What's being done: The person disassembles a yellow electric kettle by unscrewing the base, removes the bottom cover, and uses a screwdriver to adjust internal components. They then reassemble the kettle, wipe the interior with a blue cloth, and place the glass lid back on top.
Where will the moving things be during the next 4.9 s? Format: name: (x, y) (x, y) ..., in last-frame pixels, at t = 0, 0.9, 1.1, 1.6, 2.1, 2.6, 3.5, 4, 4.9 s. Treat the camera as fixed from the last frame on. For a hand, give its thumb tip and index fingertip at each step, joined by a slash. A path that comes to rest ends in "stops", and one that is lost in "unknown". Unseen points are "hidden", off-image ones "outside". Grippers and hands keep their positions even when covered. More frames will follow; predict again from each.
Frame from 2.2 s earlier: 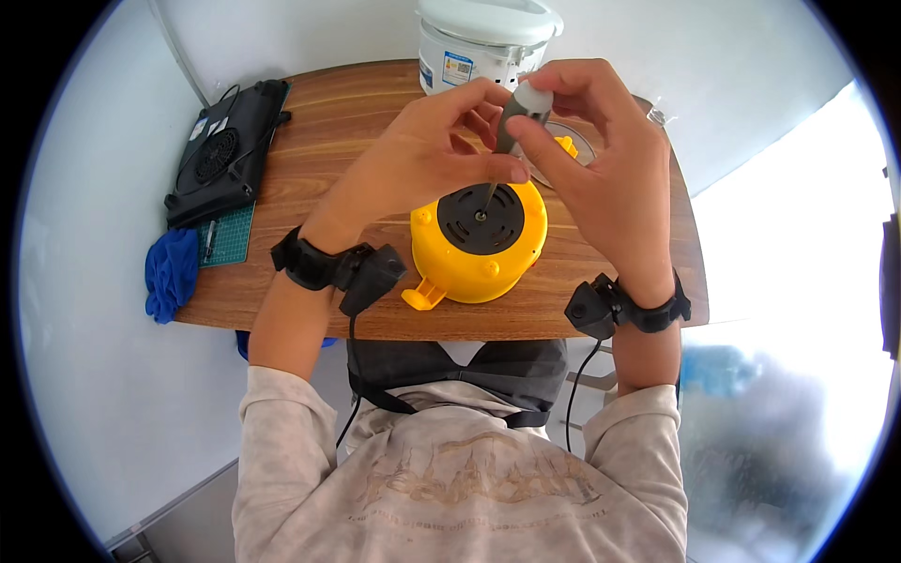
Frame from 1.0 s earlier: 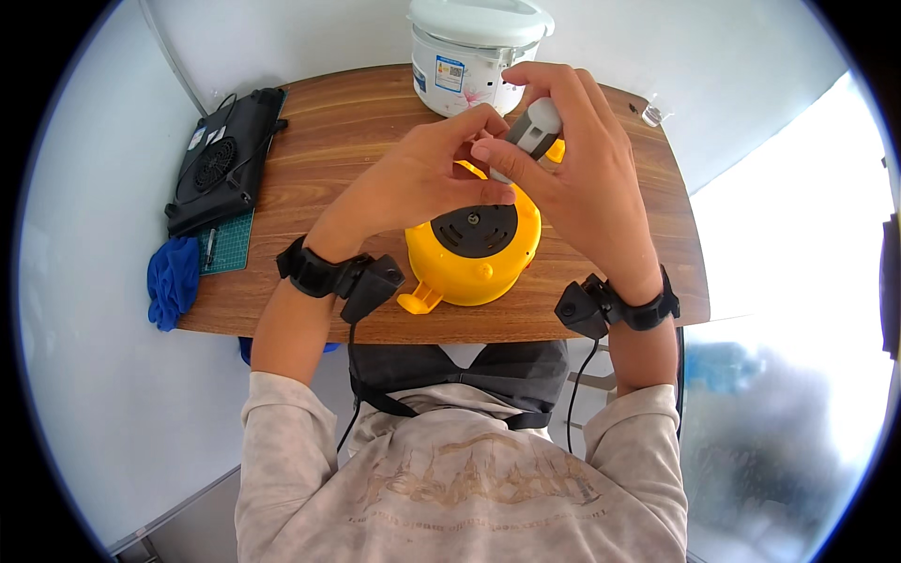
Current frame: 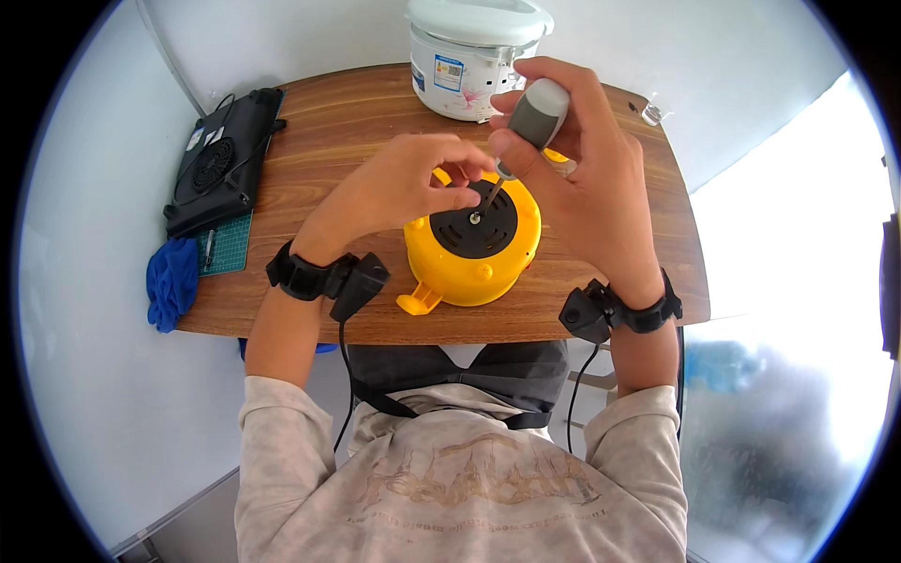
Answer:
gray-handled screwdriver: (515, 149) (535, 138) (560, 138) (521, 163) (515, 167) (585, 159) (586, 166) (586, 168) (584, 175)
left hand: (477, 201)/(485, 168) (470, 210)/(469, 203) (455, 195)/(450, 190) (370, 224)/(370, 220) (388, 196)/(387, 188) (464, 208)/(467, 198) (465, 220)/(468, 212) (468, 213)/(470, 207) (464, 193)/(468, 189)
right hand: (492, 142)/(524, 75) (522, 121)/(557, 54) (556, 115)/(596, 58) (511, 146)/(540, 94) (501, 150)/(530, 98) (589, 132)/(631, 95) (589, 141)/(630, 102) (589, 144)/(627, 106) (589, 147)/(627, 110)

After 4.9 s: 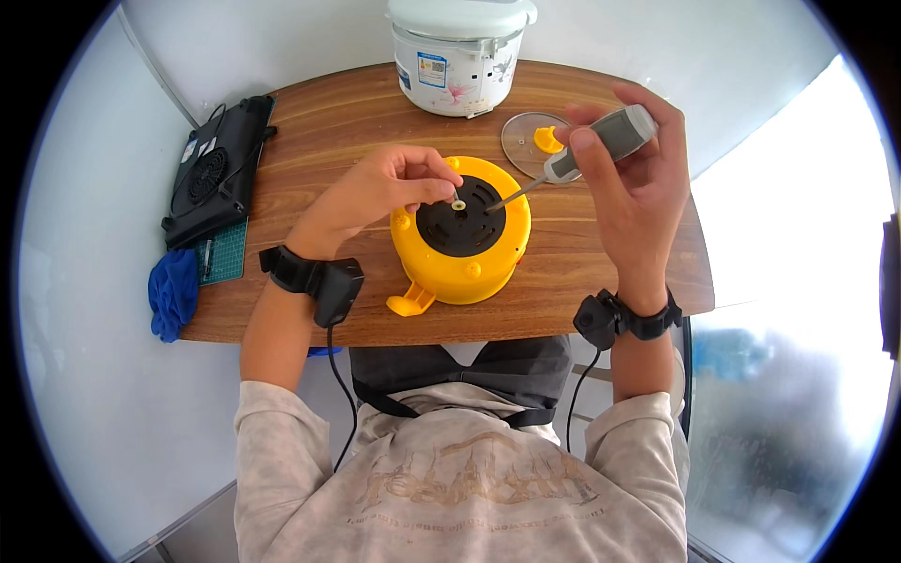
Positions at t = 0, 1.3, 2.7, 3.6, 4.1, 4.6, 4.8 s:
gray-handled screwdriver: (569, 163) (576, 180) (660, 250) (578, 225) (578, 228) (590, 247) (592, 251)
left hand: (450, 189)/(455, 185) (332, 240)/(328, 234) (337, 248)/(339, 232) (353, 256)/(354, 240) (403, 249)/(404, 231) (446, 238)/(449, 214) (447, 241)/(454, 220)
right hand: (571, 133)/(611, 92) (589, 152)/(629, 115) (705, 218)/(690, 233) (591, 251)/(618, 254) (592, 251)/(617, 254) (627, 263)/(618, 240) (631, 265)/(622, 242)

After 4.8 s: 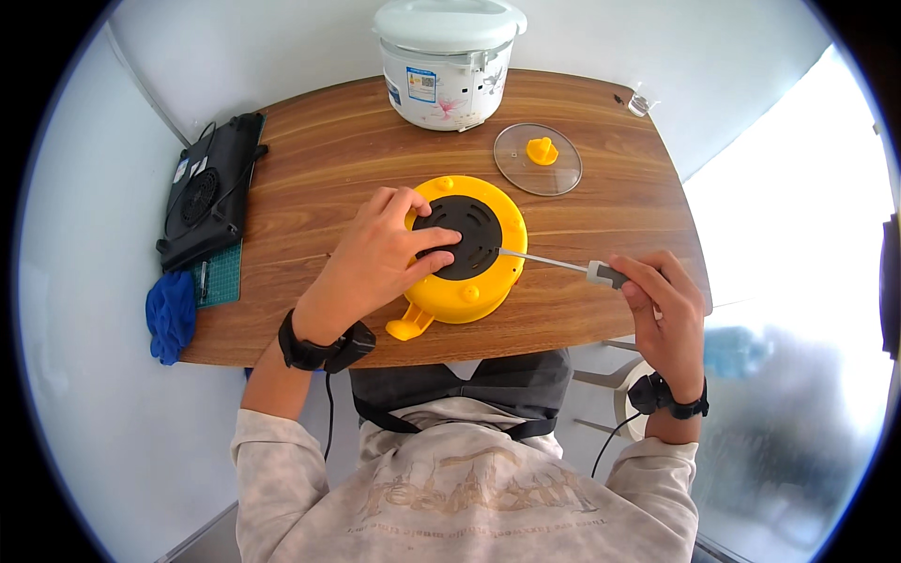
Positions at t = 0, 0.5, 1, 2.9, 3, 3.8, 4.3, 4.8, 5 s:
gray-handled screwdriver: (588, 269) (573, 272) (581, 277) (614, 264) (615, 264) (579, 254) (571, 282) (556, 283) (557, 260)
round black vented bottom cover: (458, 236) (458, 236) (459, 238) (320, 198) (310, 201) (284, 237) stops
left hand: (443, 262)/(448, 240) (457, 277)/(457, 243) (456, 276)/(452, 242) (334, 225)/(311, 189) (324, 227)/(302, 193) (302, 253)/(278, 223) (328, 235)/(321, 208) (395, 258)/(401, 225) (391, 276)/(391, 240)
right hand: (627, 281)/(618, 259) (596, 281)/(601, 268) (600, 278)/(612, 273) (621, 280)/(629, 276) (620, 278)/(629, 276) (572, 273)/(579, 268) (542, 289)/(548, 294) (528, 292)/(524, 259) (531, 270)/(525, 237)

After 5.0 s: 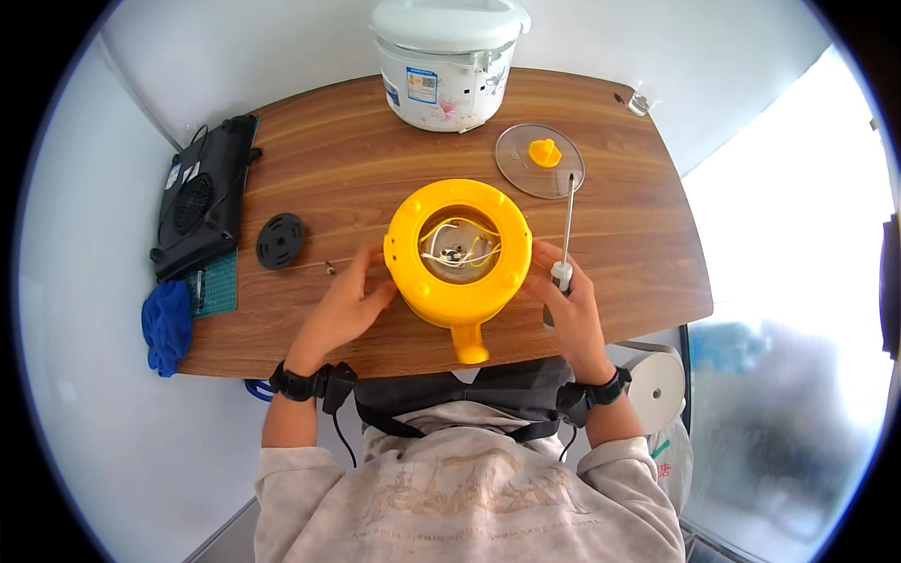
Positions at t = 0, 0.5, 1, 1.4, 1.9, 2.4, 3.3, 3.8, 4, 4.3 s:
gray-handled screwdriver: (563, 267) (549, 219) (532, 146) (558, 121) (596, 171) (531, 183) (489, 189) stops
left hand: (394, 285)/(392, 248) (382, 303)/(387, 281) (412, 177)/(421, 170) (447, 199)/(455, 182) stops
right hand: (536, 277)/(530, 244) (528, 233)/(516, 209) (522, 169)/(524, 156) (549, 165)/(546, 120) (614, 197)/(640, 142) (535, 199)/(563, 130) (497, 209)/(502, 148) (483, 211)/(486, 168) (485, 205)/(489, 167) (481, 201)/(488, 164)

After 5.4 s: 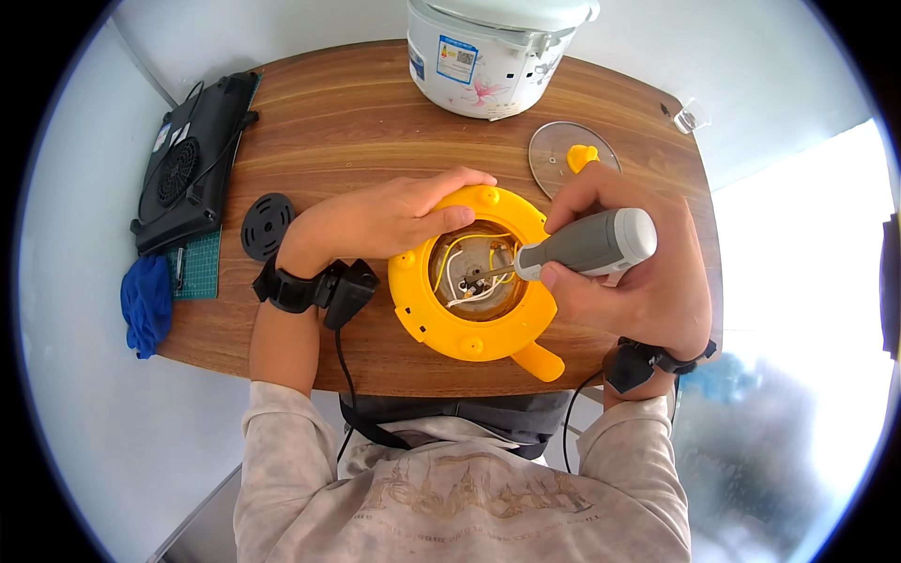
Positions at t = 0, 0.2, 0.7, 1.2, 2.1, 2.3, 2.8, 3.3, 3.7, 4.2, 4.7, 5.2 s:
gray-handled screwdriver: (549, 256) (547, 257) (539, 267) (539, 266) (524, 311) (559, 252) (546, 260) (539, 244) (535, 234) (522, 226) (524, 194) (531, 180)
yellow electric kettle: (473, 273) (474, 274) (474, 275) (477, 273) (485, 274) (491, 274) (489, 275) (493, 274) stops
left hand: (472, 213)/(487, 187) (473, 213)/(488, 187) (477, 212)/(490, 186) (473, 214)/(485, 187) (482, 214)/(492, 187) (487, 216)/(496, 187) (486, 216)/(498, 186) (491, 215)/(501, 188) (491, 215)/(500, 189) (491, 217)/(497, 190) (493, 220)/(498, 198) (498, 223)/(510, 194)
right hand: (548, 277)/(563, 233) (546, 279)/(562, 235) (528, 289)/(542, 247) (524, 290)/(547, 243) (523, 311)/(518, 286) (544, 268)/(545, 239) (530, 281)/(544, 218) (544, 269)/(539, 174) (544, 252)/(534, 159) (526, 244)/(514, 161) (536, 192)/(522, 129) (541, 156)/(528, 138)

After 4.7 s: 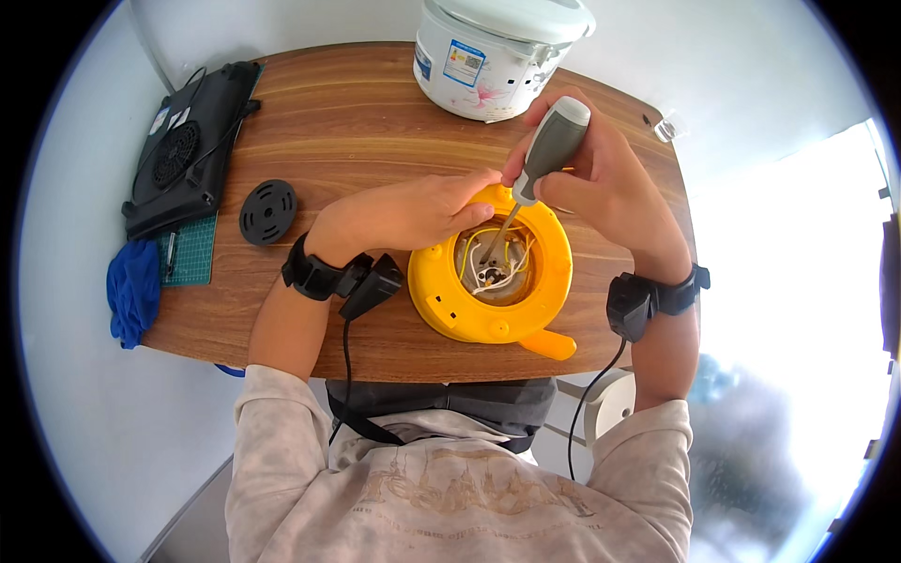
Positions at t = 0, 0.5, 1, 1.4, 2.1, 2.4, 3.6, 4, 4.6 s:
gray-handled screwdriver: (528, 183) (529, 174) (524, 175) (537, 181) (554, 201) (585, 207) (654, 267) (612, 275) (585, 271)
left hand: (492, 210)/(495, 192) (497, 213)/(506, 188) (493, 216)/(499, 190) (493, 218)/(497, 194) (498, 221)/(497, 201) (500, 220)/(500, 199) (508, 238)/(501, 206) (493, 232)/(492, 198) (482, 212)/(489, 172)
right hand: (539, 181)/(528, 127) (539, 153)/(527, 137) (532, 153)/(524, 145) (543, 163)/(541, 146) (547, 199)/(566, 152) (588, 199)/(616, 165) (665, 269)/(684, 280) (619, 285)/(641, 297) (589, 279)/(606, 277)

